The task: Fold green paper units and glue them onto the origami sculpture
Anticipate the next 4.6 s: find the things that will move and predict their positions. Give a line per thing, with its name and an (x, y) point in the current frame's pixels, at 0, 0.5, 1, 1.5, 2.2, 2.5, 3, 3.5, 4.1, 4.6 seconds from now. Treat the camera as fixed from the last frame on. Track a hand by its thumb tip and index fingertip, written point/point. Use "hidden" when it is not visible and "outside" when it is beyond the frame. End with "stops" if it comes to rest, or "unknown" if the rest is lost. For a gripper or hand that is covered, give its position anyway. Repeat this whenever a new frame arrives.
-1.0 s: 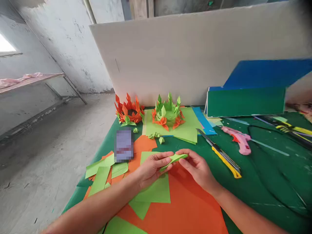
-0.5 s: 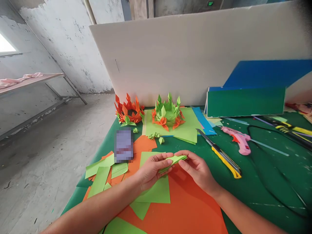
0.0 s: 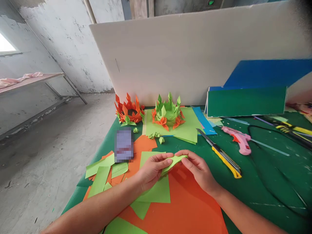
folded green paper unit: (175, 161) (175, 161) (175, 164) (173, 166) (173, 166) (172, 167) (170, 167) (169, 166) (166, 165) (165, 164)
left hand: (173, 160)/(173, 156) (174, 160)/(174, 157) (176, 160)/(174, 159) (175, 158)/(171, 158) (178, 161)/(176, 160) (178, 163)/(176, 161) (177, 164)/(175, 160) (176, 164)/(174, 159) stops
right hand: (183, 158)/(177, 157) (182, 158)/(177, 152) (180, 161)/(178, 161) (181, 163)/(177, 162) (179, 162)/(177, 162) (179, 162)/(177, 163) (178, 164)/(172, 161) (178, 164)/(170, 161) (178, 166)/(165, 157) (180, 165)/(166, 157)

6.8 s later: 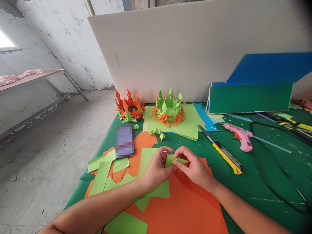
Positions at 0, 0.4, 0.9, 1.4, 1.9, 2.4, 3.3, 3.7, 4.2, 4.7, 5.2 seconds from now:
folded green paper unit: (172, 161) (170, 163) (171, 162) (175, 164) (173, 161) (171, 155) (167, 154) (167, 153) (168, 155) stops
left hand: (181, 166)/(173, 153) (177, 168)/(172, 156) (176, 157)/(167, 151) (178, 161)/(172, 155) (173, 154)/(166, 151) (170, 151)/(170, 149) (172, 154)/(168, 151) (173, 157)/(170, 150) (173, 159)/(173, 152) (172, 161)/(174, 153) (171, 162)/(175, 155)
right hand: (175, 160)/(177, 160) (175, 160)/(179, 164) (181, 152)/(177, 157) (177, 160)/(185, 166) (175, 161)/(184, 167) (177, 160)/(180, 158) (176, 163)/(176, 162) (175, 161)/(176, 162) (175, 162)/(176, 165) stops

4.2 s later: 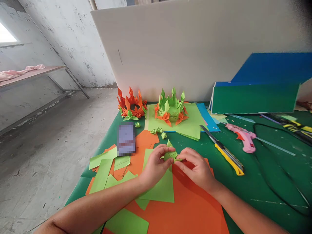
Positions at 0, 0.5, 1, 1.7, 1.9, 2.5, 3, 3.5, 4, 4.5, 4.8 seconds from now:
left hand: (175, 158)/(175, 152) (174, 160)/(176, 153) (173, 161)/(177, 154) (176, 158)/(176, 153) (177, 159)/(177, 154) (178, 158)/(177, 154) (178, 158)/(177, 155) (177, 158)/(177, 155) (177, 162)/(179, 157) (178, 163)/(179, 156) (178, 159)/(177, 155)

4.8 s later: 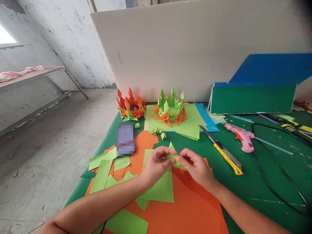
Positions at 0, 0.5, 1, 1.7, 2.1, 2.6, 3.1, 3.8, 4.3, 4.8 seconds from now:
folded green paper unit: (174, 158) (173, 155) (174, 159) (174, 159) (179, 149) (174, 158) (175, 161) (175, 160) (176, 162) (175, 164)
left hand: (178, 159)/(176, 155) (177, 158)/(173, 152) (179, 161)/(179, 155) (178, 166)/(180, 155) (172, 152)/(169, 149) (175, 154)/(171, 149) (177, 155)/(177, 153) (176, 159)/(180, 158) (179, 161)/(179, 157) (181, 162)/(179, 155)
right hand: (178, 157)/(182, 163) (175, 160)/(185, 166) (178, 158)/(184, 166) (178, 158)/(187, 168) (182, 153)/(183, 157) (185, 155)/(177, 151) (185, 151)/(182, 148) (184, 157)/(183, 153) (185, 157)/(183, 156) (183, 160)/(179, 158)

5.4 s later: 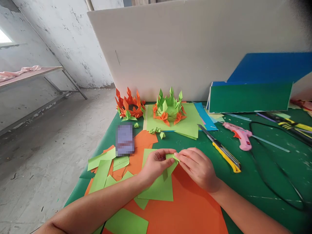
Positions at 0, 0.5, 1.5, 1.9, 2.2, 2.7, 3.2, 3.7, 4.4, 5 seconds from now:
folded green paper unit: (171, 164) (169, 164) (172, 161) (173, 162) (174, 163) (173, 159) (173, 161) (172, 161) (177, 165) (171, 153)
left hand: (178, 158)/(176, 152) (175, 154)/(174, 151) (177, 158)/(173, 153) (175, 157)/(173, 154) (177, 159)/(175, 156) (176, 154)/(169, 152) (174, 155)/(176, 156) (177, 155)/(174, 156) (177, 160)/(177, 167) (170, 150)/(170, 147)
right hand: (181, 159)/(173, 156) (180, 161)/(171, 154) (179, 157)/(182, 161) (181, 156)/(180, 160) (181, 156)/(184, 162) (179, 158)/(180, 163) (178, 157)/(178, 161) (176, 159)/(180, 164) (182, 155)/(181, 163) (175, 162)/(178, 160)

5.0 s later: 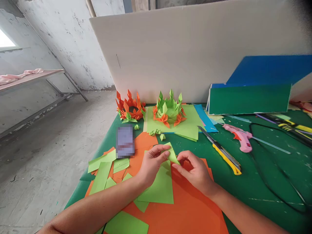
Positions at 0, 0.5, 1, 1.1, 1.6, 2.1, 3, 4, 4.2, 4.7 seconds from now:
left hand: (171, 152)/(170, 149) (174, 155)/(171, 149) (174, 158)/(174, 150) (174, 159)/(174, 151) (174, 161)/(177, 153) (174, 159)/(177, 154) (175, 158)/(176, 154) (177, 161)/(177, 158) (177, 160)/(176, 156) (176, 157)/(175, 154)
right hand: (175, 164)/(179, 162) (175, 164)/(178, 164) (176, 160)/(177, 163) (175, 160)/(177, 164) (175, 160)/(180, 165) (174, 159)/(181, 165) (173, 160)/(182, 164) (176, 160)/(178, 170) (176, 160)/(173, 166) (173, 164)/(178, 170)

